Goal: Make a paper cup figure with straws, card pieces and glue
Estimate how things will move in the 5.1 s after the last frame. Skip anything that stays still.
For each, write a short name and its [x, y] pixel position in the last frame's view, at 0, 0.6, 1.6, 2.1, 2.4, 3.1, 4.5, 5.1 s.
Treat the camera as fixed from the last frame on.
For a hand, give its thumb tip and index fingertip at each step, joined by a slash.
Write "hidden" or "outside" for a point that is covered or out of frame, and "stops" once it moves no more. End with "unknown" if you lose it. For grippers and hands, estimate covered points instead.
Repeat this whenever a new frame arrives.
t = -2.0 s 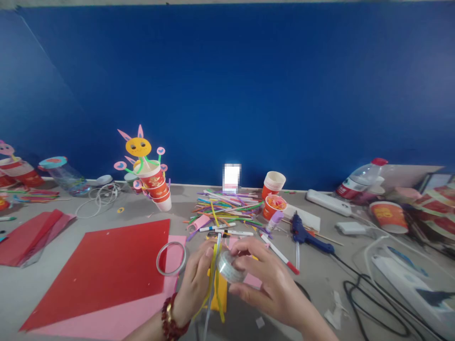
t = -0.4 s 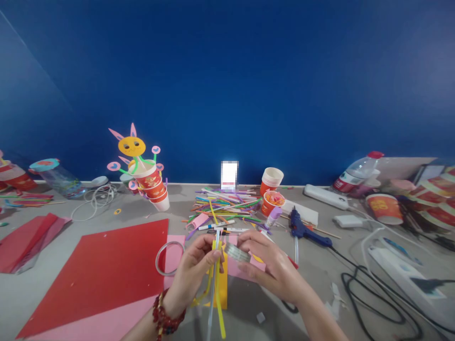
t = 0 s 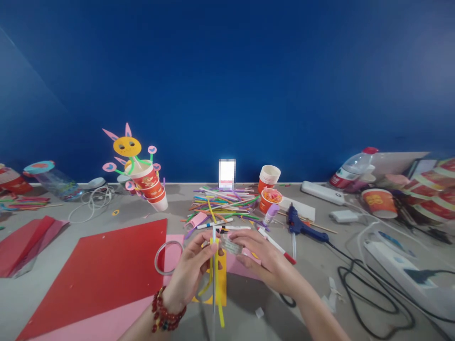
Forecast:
clear tape roll: [230, 245] [226, 242] [228, 243] [232, 247] [231, 245] [235, 249] [236, 259] [247, 248]
bundle of yellow and white straws: [215, 275] [216, 271] [226, 279] [228, 282] [227, 281] [230, 286] [221, 285] [234, 296]
black-handled scissors: [287, 298] [284, 278] [259, 305] [249, 304] [246, 300] [241, 293] [260, 257] [260, 263]
left hand: [217, 243]/[216, 242] [217, 241]/[215, 241] [219, 244]/[224, 236] [220, 247]/[225, 240] [219, 247]/[225, 239] [225, 252]/[231, 243] [221, 250]/[231, 244] [231, 271]/[241, 257]
right hand: [240, 256]/[230, 245] [289, 282]/[291, 278] outside/[261, 320] [258, 329]/[250, 311] [254, 326]/[250, 310] [245, 306]/[244, 298] [246, 267]/[246, 246] [254, 265]/[250, 254]

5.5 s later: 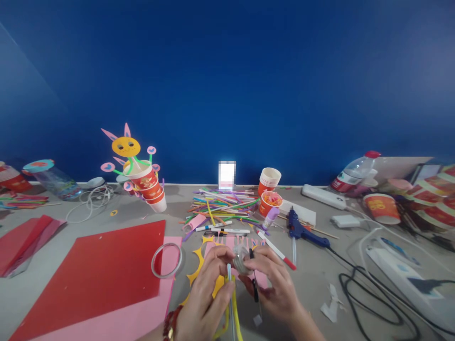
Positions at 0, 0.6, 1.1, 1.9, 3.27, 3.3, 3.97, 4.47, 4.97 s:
clear tape roll: [242, 260] [244, 261] [280, 244] [313, 259] stops
bundle of yellow and white straws: [232, 305] [236, 315] [227, 297] [224, 296] [223, 278] [223, 278] [221, 284] [219, 284] [219, 279]
black-handled scissors: [254, 277] [255, 276] [290, 260] [294, 278] [293, 282] stops
left hand: [228, 280]/[238, 281] [229, 292]/[238, 263] [218, 265]/[227, 247] [219, 258]/[228, 256] [215, 253]/[219, 252] [215, 253]/[219, 254] [220, 248]/[216, 261] [223, 252]/[221, 259] [212, 241]/[216, 248]
right hand: [252, 278]/[244, 265] [250, 271]/[249, 262] [284, 256]/[285, 248] [293, 280]/[295, 275] [221, 264]/[230, 274] [220, 263]/[231, 274] [216, 270]/[230, 281] [213, 277]/[216, 284] [216, 274]/[215, 291]

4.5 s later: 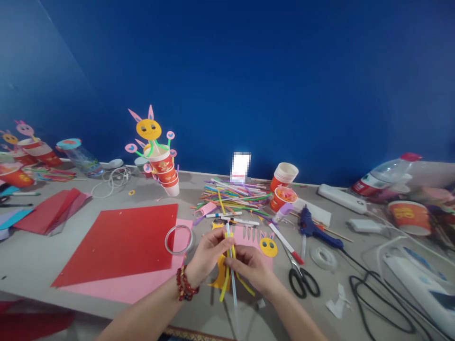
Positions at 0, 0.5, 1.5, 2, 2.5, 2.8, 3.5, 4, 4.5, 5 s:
bundle of yellow and white straws: [231, 265] [230, 260] [187, 216] [180, 225] stops
red and white paper cup: [285, 173] [285, 173] [285, 173] [285, 173] [285, 173] [287, 174] [287, 173] [296, 159] [238, 191] [226, 241]
left hand: [235, 238]/[232, 244] [225, 227]/[227, 234] [190, 210]/[190, 204] [220, 235]/[223, 240] [265, 192]/[274, 189] [284, 174]/[287, 173] [286, 176]/[284, 173] [294, 157]/[298, 157] [236, 180]/[233, 187] [231, 239]/[232, 226]
right hand: [225, 258]/[225, 266] [227, 256]/[225, 271] [229, 252]/[231, 266] [228, 248]/[231, 265] [226, 251]/[227, 264] [228, 252]/[229, 265] [227, 253]/[231, 268] [228, 252]/[232, 267] [258, 234]/[251, 236] [234, 249]/[233, 234]

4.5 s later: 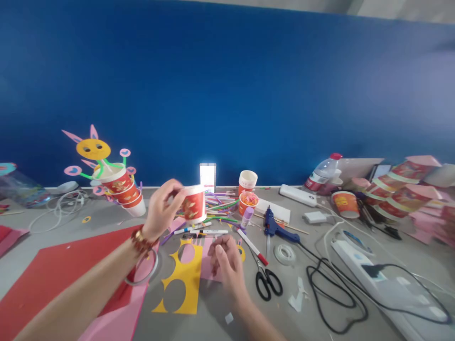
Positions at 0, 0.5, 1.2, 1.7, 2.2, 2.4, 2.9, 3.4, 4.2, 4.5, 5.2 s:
black-handled scissors: [265, 278] [265, 278] [265, 278] [265, 278] [265, 278] [265, 278] [265, 278] [270, 287] [226, 275] [212, 254] hidden
red and white paper cup: [193, 204] [186, 257] [181, 263] [176, 253] [176, 254] [176, 253] [173, 250] [175, 255] [192, 312] [186, 288] [187, 293]
left hand: [188, 193]/[187, 200] [189, 254]/[194, 240] [184, 251]/[193, 257] [176, 241]/[188, 250] [178, 243]/[189, 249] [178, 243]/[189, 247] [173, 239]/[184, 248] [175, 243]/[188, 245] [185, 321]/[213, 286] [180, 294]/[199, 265] [180, 312]/[200, 264]
right hand: [216, 244]/[212, 247] [193, 264]/[195, 248] [218, 321]/[217, 291] [254, 276]/[249, 278] [264, 268]/[259, 266] [259, 261]/[259, 262] [261, 261]/[259, 262] [266, 268]/[266, 271] [217, 265]/[219, 266] [205, 259]/[211, 265] unknown

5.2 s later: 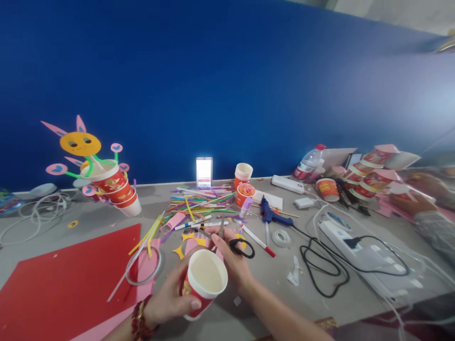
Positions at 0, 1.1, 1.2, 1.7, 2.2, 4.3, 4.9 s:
black-handled scissors: hidden [224, 274] [224, 274] [225, 276] [224, 276] [225, 260] [224, 262]
red and white paper cup: [203, 283] [191, 232] [191, 234] [191, 235] hidden [197, 229] [197, 229]
left hand: [198, 301]/[209, 255] [187, 223]/[196, 222] [187, 225]/[197, 223] [188, 225]/[201, 228] unknown

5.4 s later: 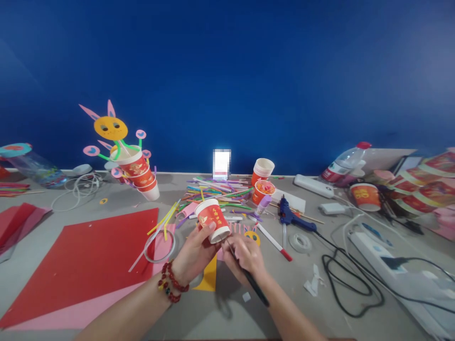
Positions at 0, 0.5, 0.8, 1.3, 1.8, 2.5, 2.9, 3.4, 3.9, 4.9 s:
black-handled scissors: [245, 271] [246, 267] [246, 265] [247, 263] [245, 265] [245, 261] [243, 265] [242, 266] [242, 265] [244, 257]

